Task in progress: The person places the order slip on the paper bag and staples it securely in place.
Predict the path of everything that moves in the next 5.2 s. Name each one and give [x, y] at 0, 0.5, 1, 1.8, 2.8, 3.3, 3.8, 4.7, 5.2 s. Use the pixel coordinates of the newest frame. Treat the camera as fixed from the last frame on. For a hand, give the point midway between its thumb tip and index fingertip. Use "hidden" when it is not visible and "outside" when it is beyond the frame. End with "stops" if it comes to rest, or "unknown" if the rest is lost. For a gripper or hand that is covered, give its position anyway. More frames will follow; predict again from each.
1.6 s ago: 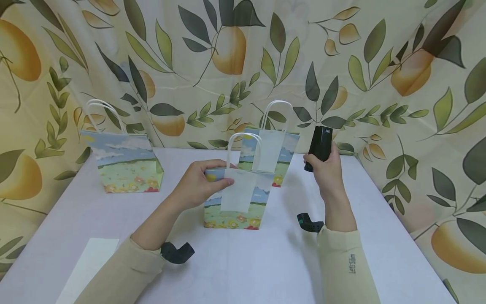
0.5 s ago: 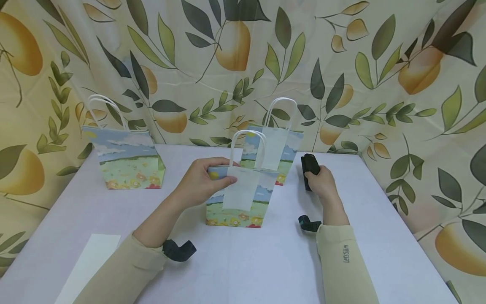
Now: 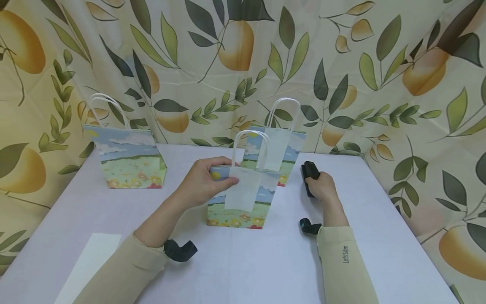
landscape-print paper bag with stapled slip: [241, 197] [241, 197] [242, 198] [242, 198] [231, 189] [214, 169] [207, 157] [208, 148] [208, 149]
left hand: [247, 175] [246, 169] [232, 169] [216, 199] [218, 208] [202, 188] [195, 176] [197, 164] [196, 172]
right hand: [322, 177] [320, 178] [324, 163] [284, 200] [263, 206] [248, 183] [238, 174] [235, 167] [236, 176]

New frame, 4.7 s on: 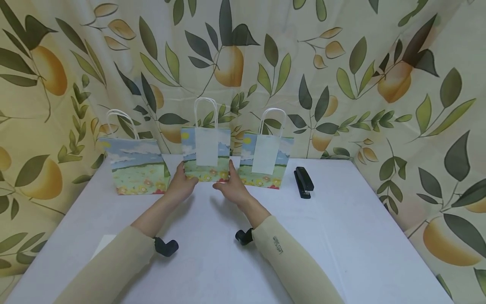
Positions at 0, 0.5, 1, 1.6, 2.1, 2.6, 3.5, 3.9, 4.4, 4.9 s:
landscape-print paper bag: [136, 166] [136, 166] [136, 166] [136, 166] [136, 166] [135, 165] [139, 173] [152, 173] [170, 174] [193, 174]
left hand: [197, 169] [196, 176] [191, 188] [140, 185] [119, 177] [122, 174] [128, 184] [139, 187] [156, 186] [177, 184]
right hand: [231, 170] [233, 179] [215, 185] [187, 184] [172, 180] [167, 181] [176, 182] [190, 182] [209, 183] [228, 184]

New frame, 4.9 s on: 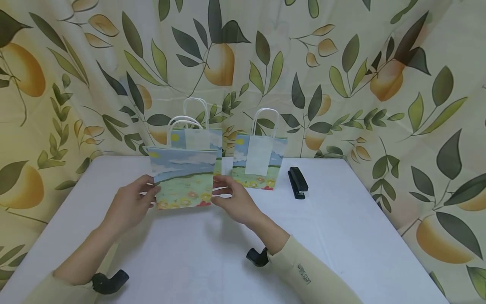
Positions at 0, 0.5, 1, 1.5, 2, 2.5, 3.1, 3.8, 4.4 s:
landscape-print paper bag: [183, 177] [202, 179] [217, 182] [228, 188] [230, 194] [228, 194] [230, 193] stops
left hand: [167, 189] [188, 190] [201, 193] [210, 199] [212, 204] [207, 182] [217, 176] [217, 181] [212, 180]
right hand: [220, 187] [238, 189] [252, 191] [261, 197] [265, 202] [268, 190] [261, 173] [256, 174] [256, 176]

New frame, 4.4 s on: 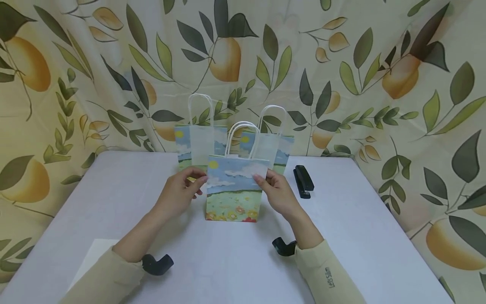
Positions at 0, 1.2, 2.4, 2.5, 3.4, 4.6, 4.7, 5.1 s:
white paper order slip: [93, 258] [93, 258] [106, 268] [106, 267] [130, 244] [190, 208] [191, 204] [207, 200]
left hand: [216, 178] [131, 234] [115, 248] [114, 248] [134, 217] [188, 188] [191, 185] [206, 178]

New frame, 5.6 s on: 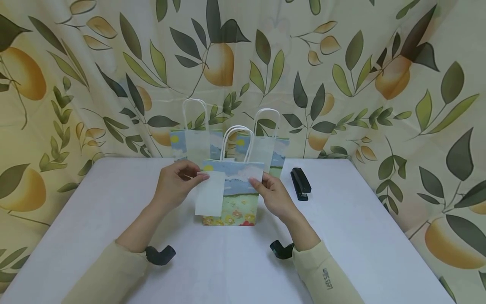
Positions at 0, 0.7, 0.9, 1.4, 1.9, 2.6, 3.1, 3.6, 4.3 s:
white paper order slip: [210, 193] [230, 188] [232, 188] [229, 190] [230, 189] stops
left hand: [213, 175] [234, 166] [237, 168] [235, 173] stops
right hand: [257, 178] [256, 180] [256, 180] [252, 180] [253, 178] [254, 176] [254, 176] [258, 174] [307, 156]

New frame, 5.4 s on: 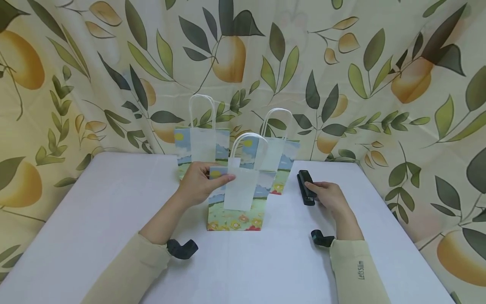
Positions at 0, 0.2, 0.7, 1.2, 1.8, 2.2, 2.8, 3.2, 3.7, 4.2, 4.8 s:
black stapler: [307, 187] [305, 186] [309, 177] [314, 161] [317, 155] [306, 162] [276, 165] [264, 162] [252, 158] stops
left hand: [242, 179] [242, 178] [242, 177] [242, 179] [243, 180] [244, 180] [244, 181] [245, 180] [244, 180] [244, 179] [251, 175]
right hand: [318, 184] [315, 183] [321, 173] [320, 162] [317, 156] [306, 167] [274, 171] [265, 167] [262, 158] [257, 166] [255, 167]

